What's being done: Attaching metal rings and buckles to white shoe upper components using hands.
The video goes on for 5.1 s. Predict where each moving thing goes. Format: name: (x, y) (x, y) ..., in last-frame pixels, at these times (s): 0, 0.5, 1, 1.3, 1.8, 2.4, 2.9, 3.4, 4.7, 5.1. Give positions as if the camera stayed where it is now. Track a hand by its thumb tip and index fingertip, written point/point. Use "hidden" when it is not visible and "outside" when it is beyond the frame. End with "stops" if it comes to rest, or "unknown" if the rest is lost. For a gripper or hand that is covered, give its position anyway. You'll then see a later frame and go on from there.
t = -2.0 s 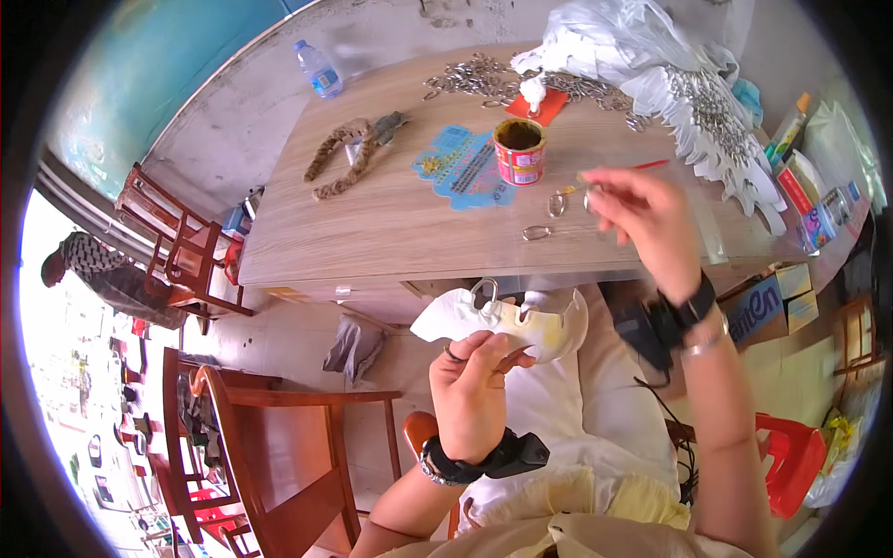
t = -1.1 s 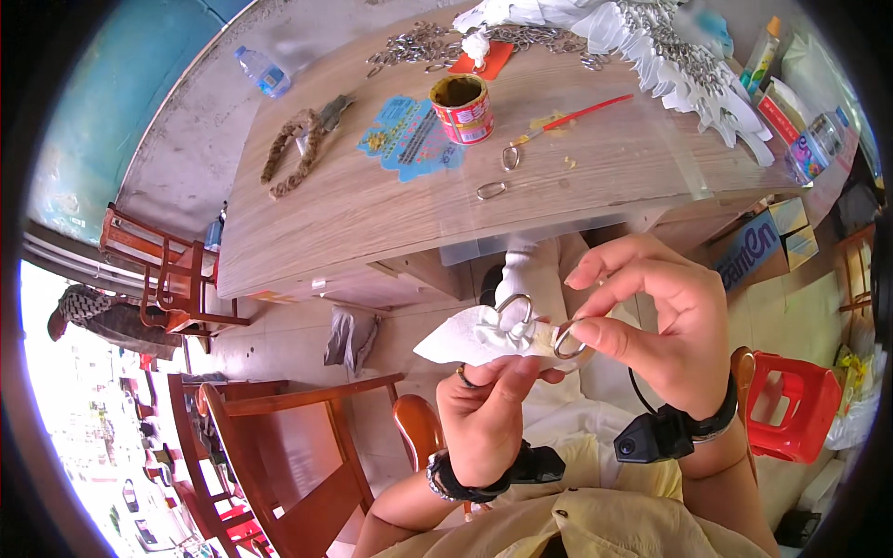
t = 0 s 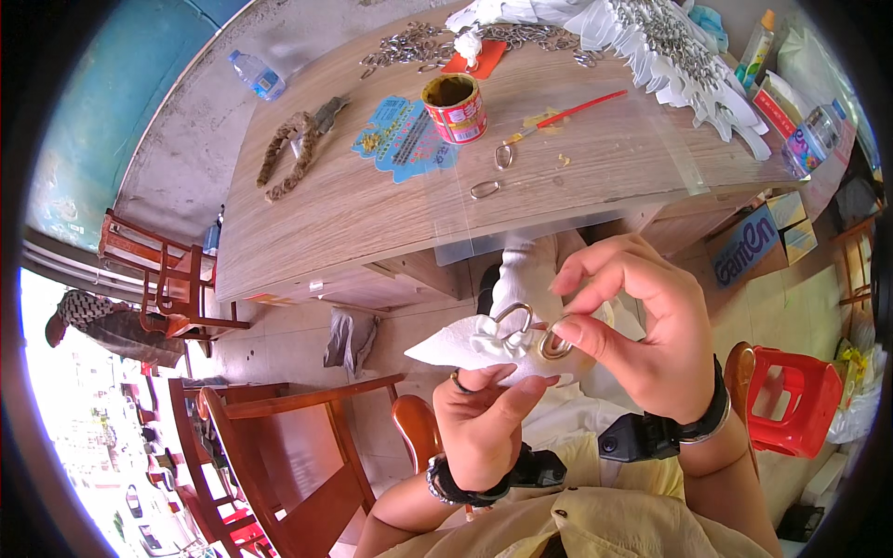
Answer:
white shoe upper piece: (491, 349) (483, 350) (485, 354) (519, 355) (538, 363) (540, 369) (532, 338) (514, 320) (496, 308) (486, 312)
oval metal ring: (557, 343) (547, 352) (546, 352) (573, 369) (593, 385) (598, 396) (580, 359) (559, 334) (533, 315) (522, 317)
left hand: (522, 390)/(515, 348) (532, 381)/(512, 341) (530, 392)/(510, 341) (546, 393)/(543, 346) (571, 406)/(564, 359) (572, 413)/(564, 367) (559, 371)/(550, 336) (533, 354)/(527, 340) (505, 346)/(510, 326) (490, 342)/(495, 320)
right hand: (559, 331)/(582, 318) (552, 341)/(576, 325) (566, 339)/(572, 332) (575, 341)/(552, 348) (586, 376)/(557, 376) (590, 390)/(554, 374) (585, 350)/(580, 336) (582, 324)/(572, 300) (549, 343)/(547, 326) (536, 342)/(541, 332)

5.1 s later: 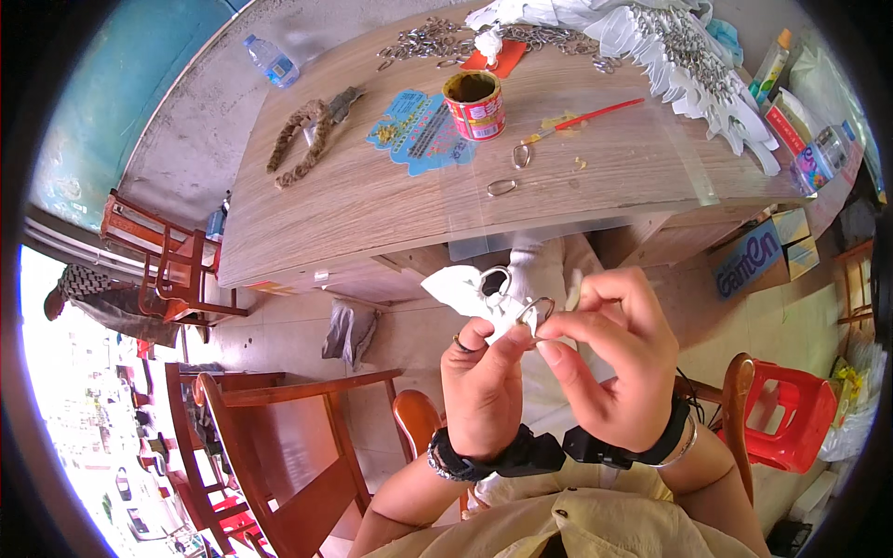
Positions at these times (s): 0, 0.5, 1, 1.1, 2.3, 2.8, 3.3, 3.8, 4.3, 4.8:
white shoe upper piece: (502, 308) (494, 320) (490, 332) (492, 329) (492, 344) (478, 352) (457, 323) (480, 319) (602, 278) (545, 330)
oval metal ring: (539, 315) (539, 314) (540, 315) (541, 316) (546, 330) (523, 313) (488, 291) (505, 272) (610, 304) (535, 322)
left hand: (504, 340)/(510, 317) (513, 347)/(501, 327) (523, 349)/(508, 323) (531, 351)/(512, 320) (526, 359)/(504, 341) (519, 346)/(498, 337) (458, 344)/(450, 320) (534, 348)/(494, 301) (584, 510)/(606, 336) (540, 368)/(538, 353)
right hand: (552, 340)/(558, 331) (547, 323)/(559, 305) (549, 327)/(564, 317) (550, 329)/(566, 320) (530, 363)/(543, 350) (521, 370)/(521, 334) (476, 409)/(477, 327) (506, 387)/(502, 311) (601, 388)/(609, 337) (576, 371)/(553, 355)

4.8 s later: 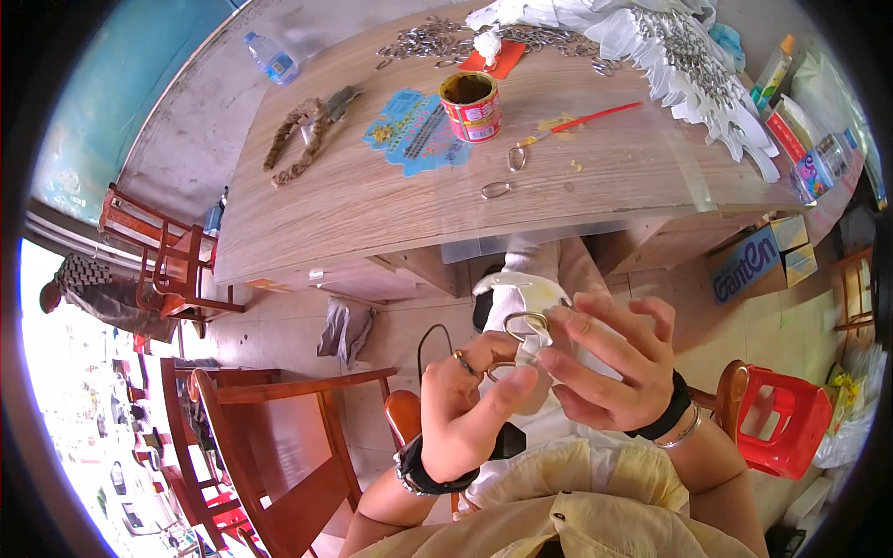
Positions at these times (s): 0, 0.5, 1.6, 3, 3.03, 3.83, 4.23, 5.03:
white shoe upper piece: (536, 335) (533, 309) (531, 316) (541, 301) (541, 301) (544, 301) (544, 301) (551, 316)
oval metal ring: (526, 326) (522, 329) (514, 339) (533, 339) stops
left hand: (529, 374)/(528, 358) (525, 351)/(523, 358) (508, 367)/(505, 369) (528, 364)/(525, 361) (528, 364)/(526, 360) (529, 366)/(536, 359) stops
right hand: (567, 377)/(542, 361) (561, 376)/(538, 364) (560, 404)/(529, 378) (553, 360)/(552, 343) (552, 359)/(552, 342) (556, 350)/(561, 341) (543, 363)/(554, 343) (550, 354)/(566, 344)

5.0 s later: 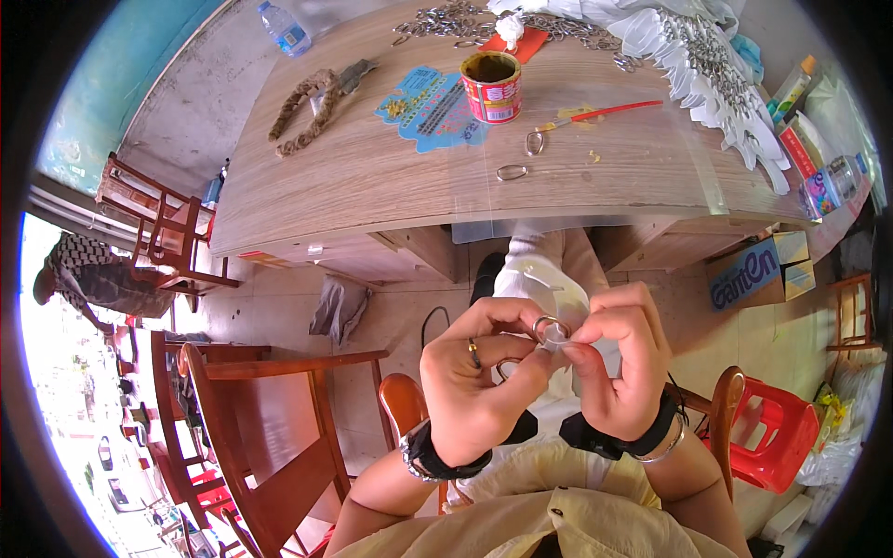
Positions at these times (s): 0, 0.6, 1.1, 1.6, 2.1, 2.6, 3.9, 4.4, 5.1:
white shoe upper piece: (567, 304) (564, 296) (558, 297) (553, 292) (563, 296) (567, 304) (603, 259) (598, 270) (565, 401)
oval metal ring: (551, 331) (550, 331) (545, 329) (551, 332) (547, 332) (544, 334) (559, 361) (563, 367) (559, 384)
left hand: (539, 359)/(546, 352) (541, 357)/(547, 349) (534, 354)/(542, 342) (535, 358)/(543, 346) (533, 353)/(538, 348) (528, 360)/(539, 352) (538, 392)/(538, 394) (536, 388)/(542, 374) (533, 400)/(544, 388)
right hand: (562, 344)/(582, 334) (564, 344)/(570, 333) (567, 339)/(573, 330) (551, 344)/(577, 331) (565, 343)/(581, 339) (578, 340)/(597, 327) (574, 350)/(567, 327) (586, 368)/(578, 359) (582, 385)/(577, 385)

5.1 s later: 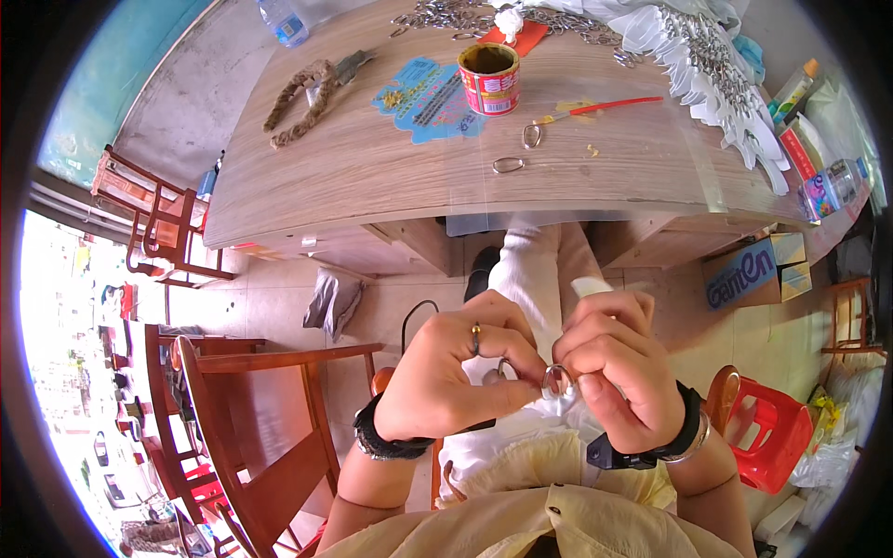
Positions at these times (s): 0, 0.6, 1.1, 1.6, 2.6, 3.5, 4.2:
white shoe upper piece: (561, 398) (558, 400) (557, 366) (574, 286) (577, 296) (559, 367) (585, 414)
oval metal ring: (555, 381) (555, 382) (553, 339) (559, 344) (554, 340) (562, 358) (561, 380)
left hand: (528, 397)/(540, 384) (518, 392)/(528, 381) (526, 372)/(542, 348) (523, 367)/(540, 352) (523, 365)/(546, 341) (520, 373)/(544, 358) (529, 410)/(571, 408)
right hand: (579, 381)/(573, 382) (580, 395)/(578, 384) (588, 358)/(583, 335) (591, 352)/(596, 335) (596, 339)/(611, 331) (590, 359)/(584, 358) (594, 397)/(590, 390)

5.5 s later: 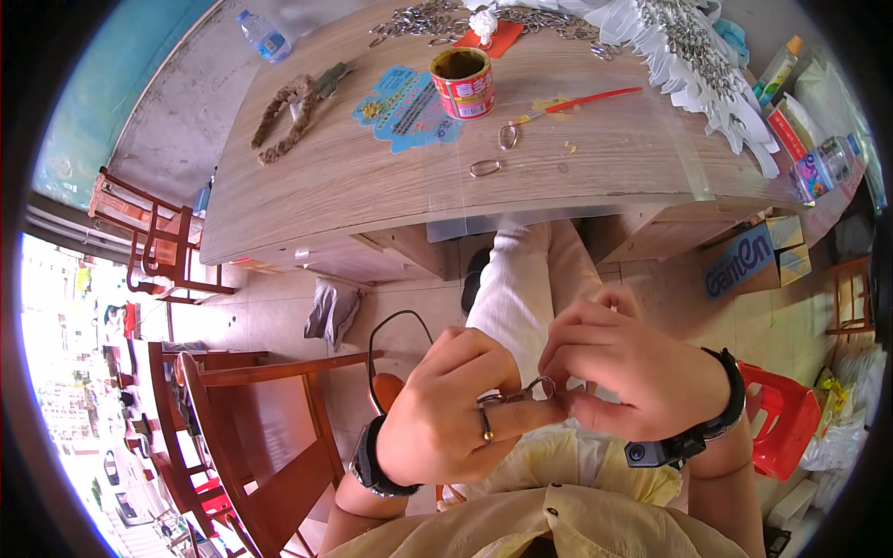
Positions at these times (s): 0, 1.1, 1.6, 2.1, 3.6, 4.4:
white shoe upper piece: (558, 402) (570, 421) (558, 413) (560, 394) (573, 451) (574, 433)
oval metal ring: (541, 389) (570, 399) (568, 389) (564, 379) (582, 428) (589, 410)
left hand: (516, 428)/(556, 413) (523, 422)/(554, 420) (533, 404)/(540, 362) (531, 391)/(538, 377) (550, 440)/(566, 434) (554, 427)/(559, 420)
right hand: (564, 411)/(566, 397) (602, 410)/(596, 406) (592, 408)/(594, 399) (590, 393)/(592, 384) (600, 435)/(600, 431) (613, 406)/(602, 412)

